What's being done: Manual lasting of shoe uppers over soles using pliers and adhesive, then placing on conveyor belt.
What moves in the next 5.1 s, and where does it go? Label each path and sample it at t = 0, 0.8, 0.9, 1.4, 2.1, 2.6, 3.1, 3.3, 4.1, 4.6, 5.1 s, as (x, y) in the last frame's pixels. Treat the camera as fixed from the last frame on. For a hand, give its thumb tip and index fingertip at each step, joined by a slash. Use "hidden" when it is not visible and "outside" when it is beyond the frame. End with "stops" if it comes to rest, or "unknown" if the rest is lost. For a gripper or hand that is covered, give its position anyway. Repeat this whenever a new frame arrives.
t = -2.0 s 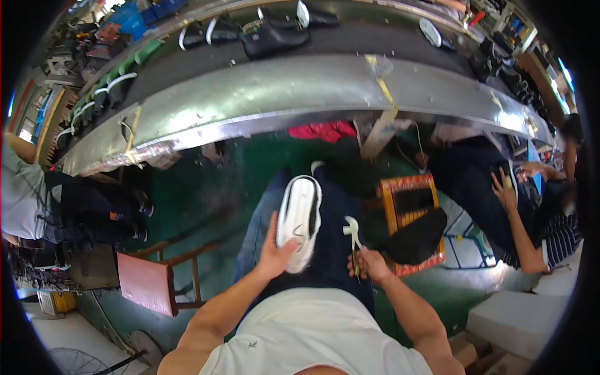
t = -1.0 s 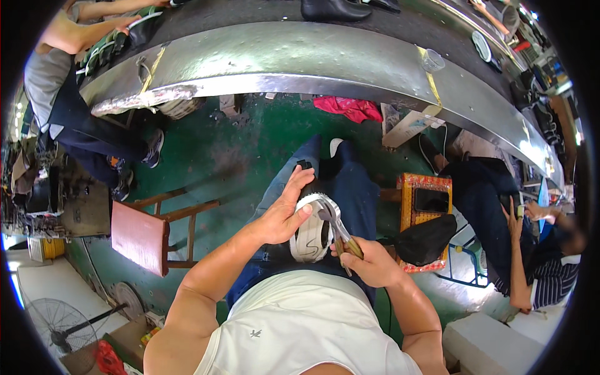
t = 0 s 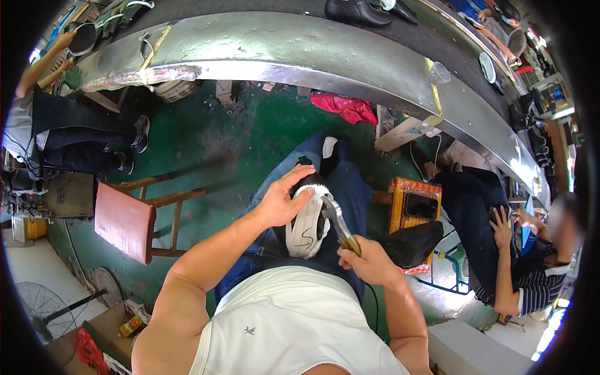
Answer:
black ankle boot with white insole: (307, 217) (313, 210) (319, 211) (331, 215) (328, 215) (328, 210) (334, 213) (333, 213) (333, 214) (331, 215) (332, 209)
metal lasting pliers: (339, 225) (336, 210) (343, 212) (351, 238) (341, 226) (342, 235) (352, 223) (360, 223) (350, 212) (344, 228) (362, 231)
left hand: (309, 193)/(313, 170) (292, 218)/(294, 194) (301, 220)/(308, 190) (323, 234)/(316, 198) (310, 213)/(313, 202) (310, 198)/(312, 195) (326, 215)/(328, 196) (327, 216)/(333, 194) (319, 222)/(308, 203) (319, 225)/(309, 204) (315, 241)/(310, 201)
right hand: (342, 249)/(343, 244) (318, 232)/(331, 223) (326, 232)/(334, 227) (360, 256)/(360, 239) (350, 245)/(356, 239) (347, 257)/(349, 240) (359, 237)/(361, 227) (366, 240)/(367, 239) (352, 228)/(354, 232) (349, 233)/(351, 239) (366, 242)/(357, 248)

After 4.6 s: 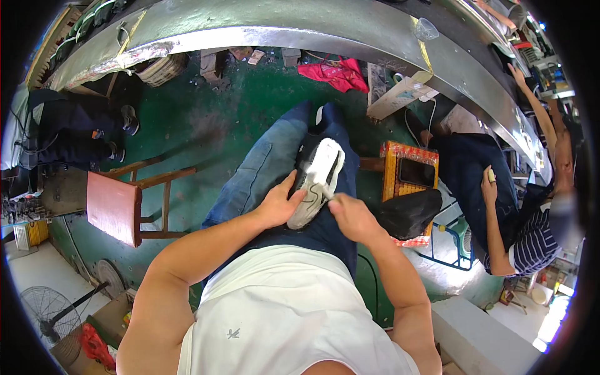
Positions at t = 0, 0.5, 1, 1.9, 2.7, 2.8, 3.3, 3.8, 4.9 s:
black ankle boot with white insole: (316, 181) (316, 174) (309, 177) (326, 191) (329, 176) (331, 178) (328, 179) (327, 174) (321, 180)
metal lasting pliers: (329, 194) (350, 198) (362, 208) (351, 201) (345, 206) (348, 209) (353, 193) (359, 180) (353, 197)
left hand: (303, 191)/(292, 171) (298, 210)/(292, 167) (331, 132)/(321, 132) (310, 182)/(310, 170) (322, 198)/(321, 159) (326, 199)/(324, 159) (323, 190)/(317, 154) (322, 179)/(335, 159) (329, 185)/(317, 153)
right hand: (334, 199)/(338, 207) (354, 209)/(346, 216) (355, 230)/(352, 221) (368, 220)/(373, 216) (357, 209)/(356, 197) (358, 214)/(357, 200) (355, 210)/(358, 205) (353, 194)/(347, 201) (353, 210)/(353, 222)

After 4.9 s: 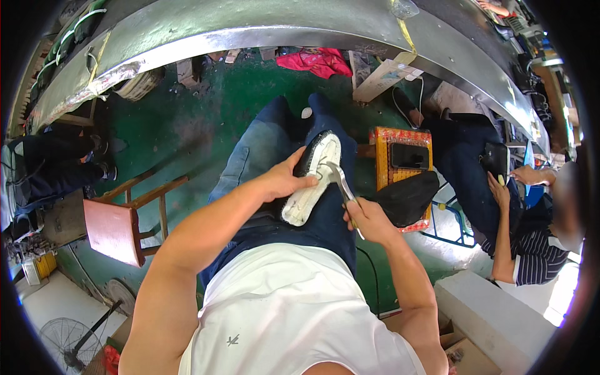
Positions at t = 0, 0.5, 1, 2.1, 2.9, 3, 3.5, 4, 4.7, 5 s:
black ankle boot with white insole: (311, 178) (313, 178) (313, 179) (321, 180) (311, 170) (309, 167) (305, 163) (308, 110) outside outside
metal lasting pliers: (346, 192) (320, 208) (327, 213) (328, 225) (350, 208) (352, 211) (324, 215) (341, 209) stops
left hand: (319, 183)/(304, 150) (320, 183)/(309, 151) (321, 183)/(311, 152) (314, 198)/(302, 158) (317, 164)/(305, 149) (308, 154)/(312, 151) (281, 143)/(312, 153) (272, 110)/(277, 99) (234, 3)/(244, 2) outside
right hand: (346, 206)/(349, 217) (328, 226)/(337, 220) (333, 232)/(344, 229) (334, 242)/(343, 237) (350, 217)/(343, 227) (350, 218)/(344, 229) (328, 221)/(339, 191) (325, 156)/(336, 118) outside outside

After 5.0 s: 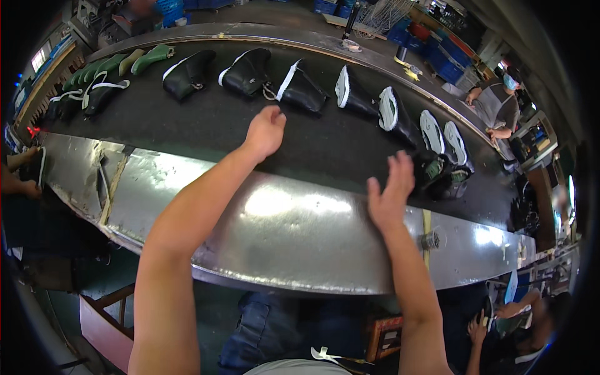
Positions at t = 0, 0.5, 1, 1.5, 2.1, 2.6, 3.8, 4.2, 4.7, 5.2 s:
metal lasting pliers: (337, 358) (337, 358) (337, 358) (337, 358) outside (314, 344) (323, 320) (321, 319) (370, 332) (339, 363)
black ankle boot with white insole: (301, 90) (308, 95) (284, 321) (307, 365) outside outside outside outside outside outside
left hand: (283, 118)/(276, 112) (296, 88)/(289, 90) (226, 300)/(234, 296) (286, 328)/(288, 315) (310, 368)/(310, 346) (303, 363)/(302, 340) outside outside outside outside/(307, 354)
right hand: (371, 184)/(391, 161) (348, 186)/(357, 170) (378, 228)/(328, 257) outside/(325, 367) outside outside (333, 374)/(314, 370) outside/(316, 367) outside/(343, 372) outside

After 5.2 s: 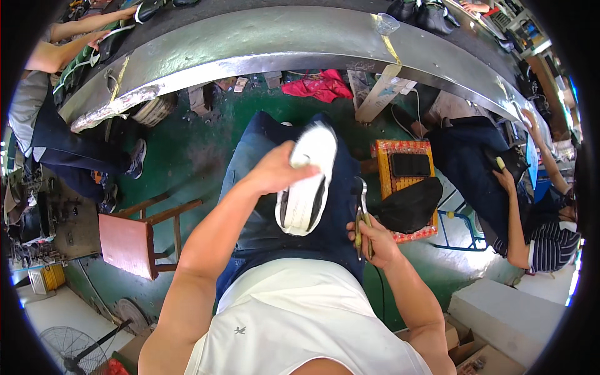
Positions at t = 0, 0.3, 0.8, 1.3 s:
metal lasting pliers: (363, 217) (344, 218) (334, 189) (336, 200)
black ankle boot with white insole: (307, 181) (317, 192) stops
left hand: (315, 175)/(303, 157) (309, 199)/(307, 183) (302, 192)/(303, 191) (307, 196)/(303, 198)
right hand: (357, 221)/(352, 219) (344, 238)/(340, 237) (341, 215)/(338, 209) (347, 226)/(345, 220)

